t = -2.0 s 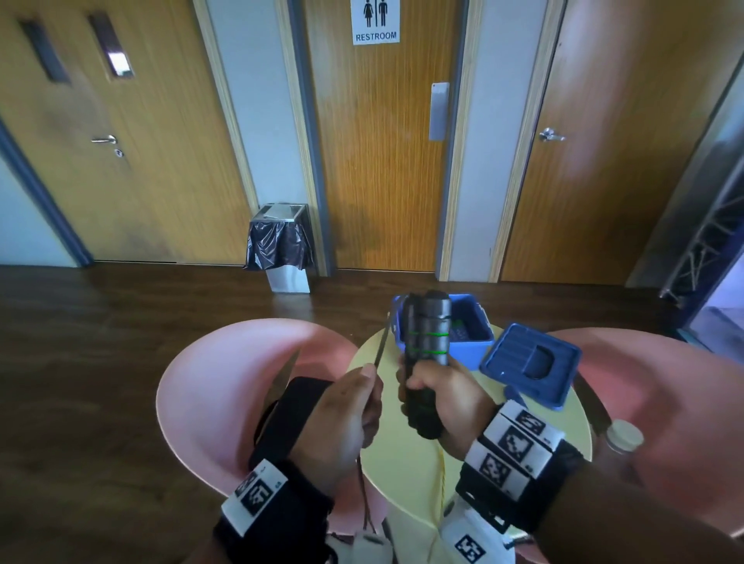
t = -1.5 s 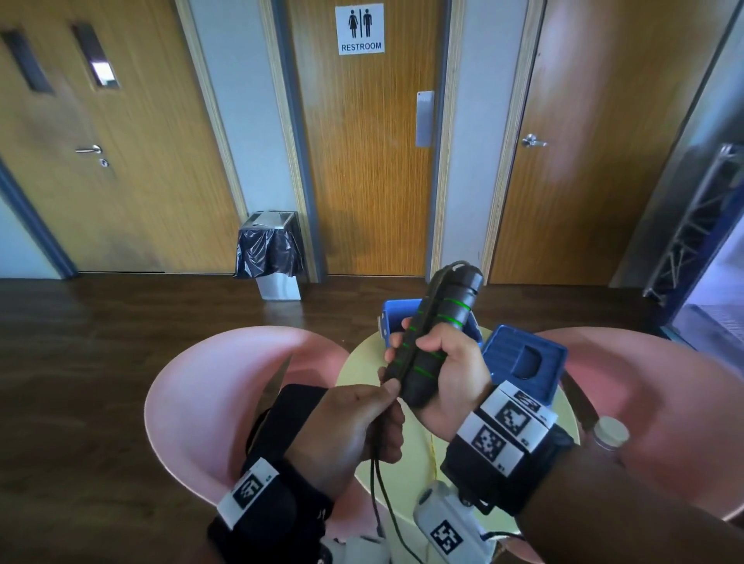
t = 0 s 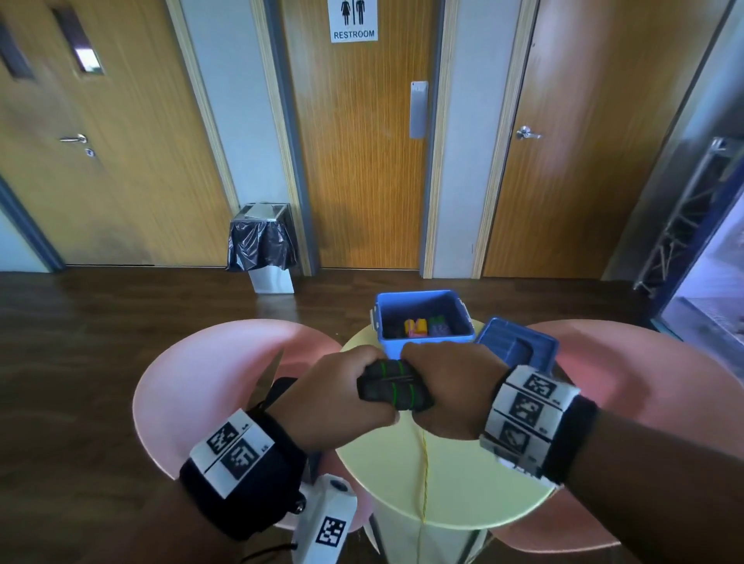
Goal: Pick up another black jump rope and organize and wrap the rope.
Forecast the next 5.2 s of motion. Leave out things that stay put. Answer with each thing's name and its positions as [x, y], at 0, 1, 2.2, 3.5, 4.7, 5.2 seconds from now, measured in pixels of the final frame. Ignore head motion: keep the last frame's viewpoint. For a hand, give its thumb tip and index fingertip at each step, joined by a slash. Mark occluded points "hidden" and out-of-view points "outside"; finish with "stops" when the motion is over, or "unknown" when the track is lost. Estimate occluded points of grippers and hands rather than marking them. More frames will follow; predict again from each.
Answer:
black jump rope with green-striped handles: [398, 385] [385, 416] [391, 338] [542, 357] [602, 348] [555, 348]
left hand: [395, 414]/[395, 379] [365, 392]/[346, 390] [363, 354]/[379, 372] [515, 337]/[508, 368] [568, 305]/[536, 290] unknown
right hand: [414, 401]/[415, 380] [404, 454]/[400, 434] [409, 355]/[413, 336] [539, 379]/[531, 373] [608, 334]/[574, 347] [536, 326]/[511, 335]

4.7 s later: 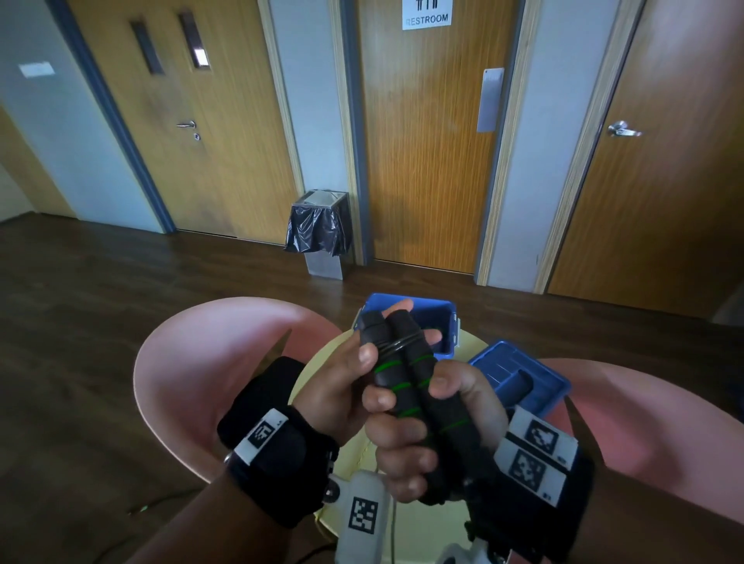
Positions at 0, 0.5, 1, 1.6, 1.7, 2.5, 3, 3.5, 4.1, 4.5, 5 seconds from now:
black jump rope with green-striped handles: [418, 401] [398, 388] [407, 370] [367, 379] [353, 378] [263, 349] [208, 349] [109, 365] [144, 327] [166, 344] [130, 353]
right hand: [404, 387]/[370, 392] [374, 358]/[358, 362] [388, 415]/[384, 380] [343, 417]/[338, 372] [330, 415]/[323, 376] [248, 386]/[246, 354] [188, 391]/[185, 355] [94, 366]/[67, 353] [142, 368]/[99, 345] [130, 395]/[147, 375] [100, 373]/[73, 364]

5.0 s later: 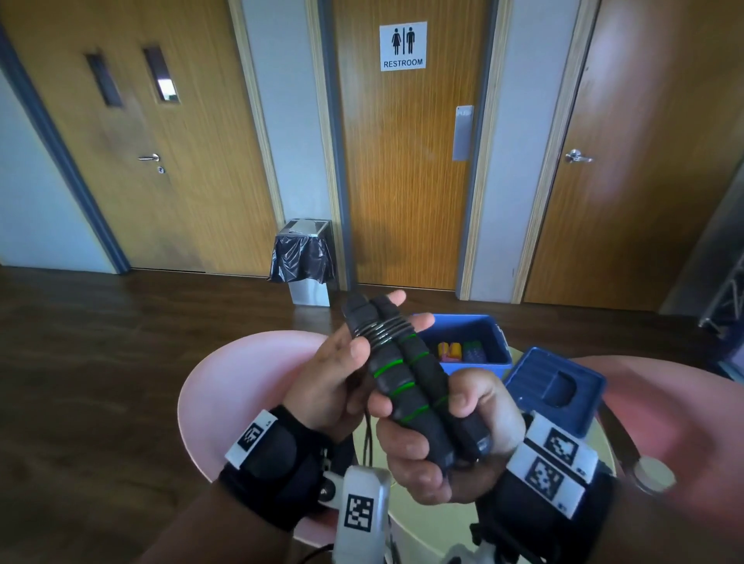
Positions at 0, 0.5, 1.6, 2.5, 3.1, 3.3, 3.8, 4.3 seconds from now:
black jump rope with green-striped handles: [413, 381] [486, 354] [621, 364] [621, 359] [652, 355] [610, 352] [445, 333] [409, 341]
left hand: [368, 336]/[397, 305] [476, 315]/[473, 330] [619, 330]/[607, 330] [597, 327]/[584, 328] [626, 328]/[580, 301] [587, 320]/[553, 299] [438, 312]/[425, 282] [380, 311]/[374, 262]
right hand: [421, 402]/[361, 401] [472, 395]/[477, 369] [626, 401]/[628, 364] [629, 372]/[609, 359] [656, 343]/[631, 363] [628, 341]/[579, 362] [434, 375]/[433, 353] [407, 348]/[363, 349]

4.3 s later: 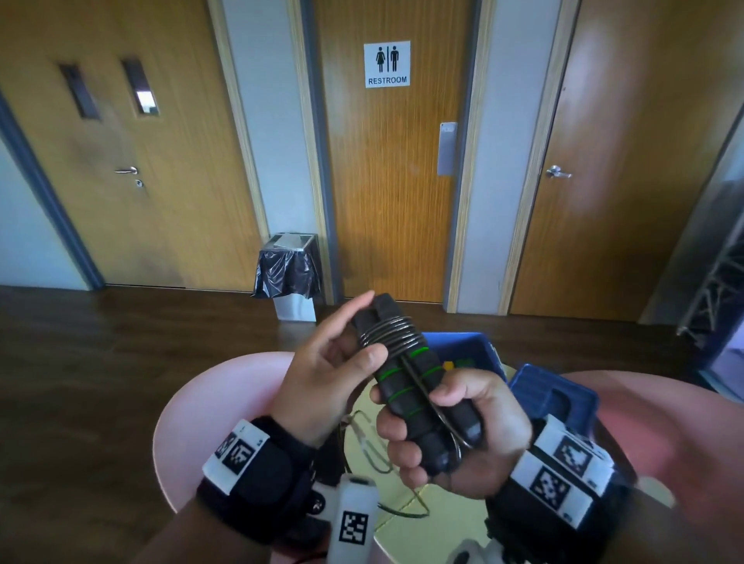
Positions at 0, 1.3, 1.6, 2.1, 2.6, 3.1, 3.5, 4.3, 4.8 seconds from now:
black jump rope with green-striped handles: [416, 384] [362, 368] [355, 364] [384, 377] [471, 382] [618, 375] [650, 378] outside [670, 386]
left hand: [383, 350]/[373, 293] [337, 320]/[342, 290] [354, 334]/[329, 297] [364, 350]/[347, 296] [464, 354]/[432, 318] [598, 345]/[552, 295] [643, 355]/[613, 316] [705, 362]/[640, 311] [642, 357]/[610, 326]
right hand: [417, 396]/[365, 395] [358, 367]/[310, 391] [333, 412]/[340, 382] [387, 430]/[363, 411] [480, 410]/[444, 410] [641, 397]/[579, 395] [655, 424]/[642, 389] outside/[740, 424] [680, 418]/[659, 406]

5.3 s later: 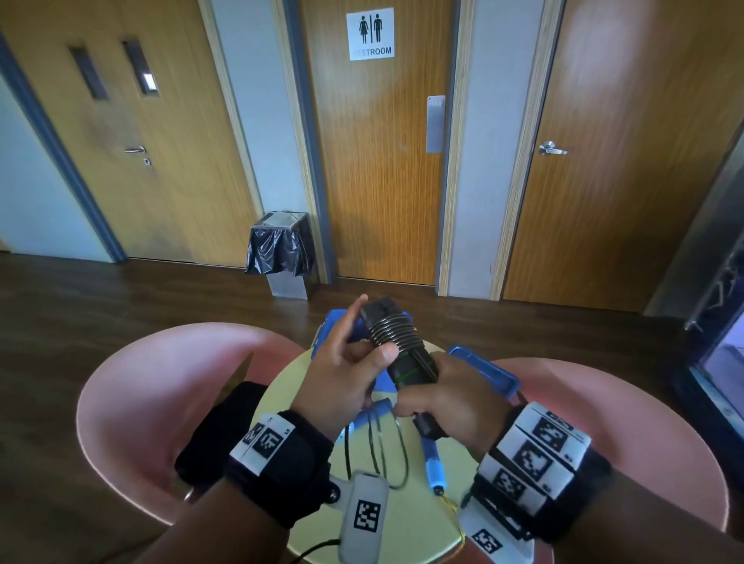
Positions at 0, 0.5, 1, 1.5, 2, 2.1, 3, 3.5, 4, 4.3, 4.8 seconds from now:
black jump rope with green-striped handles: [407, 361] [422, 358] [415, 366] [420, 366] [380, 368] [359, 367] [235, 343] [205, 341] [176, 333] [173, 334] [153, 331]
left hand: [399, 343]/[369, 293] [405, 336]/[406, 315] [404, 356]/[403, 328] [394, 361]/[382, 383] [350, 358]/[337, 396] [334, 352]/[348, 375] [222, 340]/[247, 330] [192, 333]/[216, 322] [165, 326]/[201, 330] [146, 325]/[177, 329] [139, 319]/[170, 328]
right hand: [395, 411]/[411, 401] [429, 393]/[407, 387] [397, 388]/[396, 378] [414, 384]/[406, 380] [372, 383]/[361, 377] [355, 380]/[339, 385] [204, 389]/[226, 377] [171, 388]/[197, 375] [152, 354]/[138, 365] [149, 355]/[153, 362] [124, 354]/[120, 363]

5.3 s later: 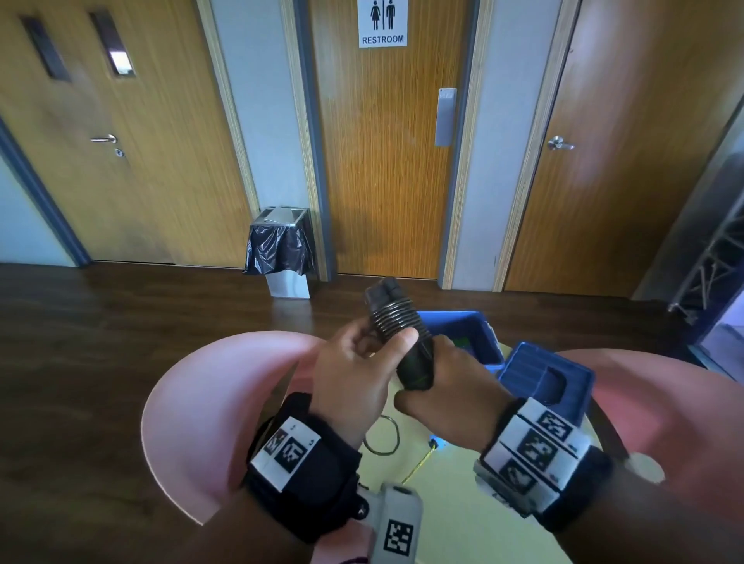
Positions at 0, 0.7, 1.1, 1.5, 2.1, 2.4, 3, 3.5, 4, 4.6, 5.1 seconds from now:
black jump rope with green-striped handles: [408, 349] [424, 356] [398, 357] [411, 347] [446, 370] [503, 361] [674, 370] [661, 364] [712, 362] [654, 350] [648, 344]
left hand: [409, 332]/[402, 329] [405, 346]/[409, 322] [399, 344]/[392, 328] [400, 347]/[394, 306] [443, 357]/[441, 356] [512, 359]/[509, 377] [691, 374]/[651, 389] [682, 358]/[644, 347] [728, 366]/[648, 339] [653, 337]/[638, 340] [634, 346]/[639, 350]
right hand: [394, 401]/[414, 373] [437, 386]/[391, 388] [380, 408]/[412, 365] [395, 409]/[417, 386] [465, 430]/[428, 400] [503, 382]/[501, 399] [682, 363]/[651, 399] [675, 413]/[670, 405] outside/[712, 416] [658, 362]/[644, 385] [654, 365]/[644, 353]

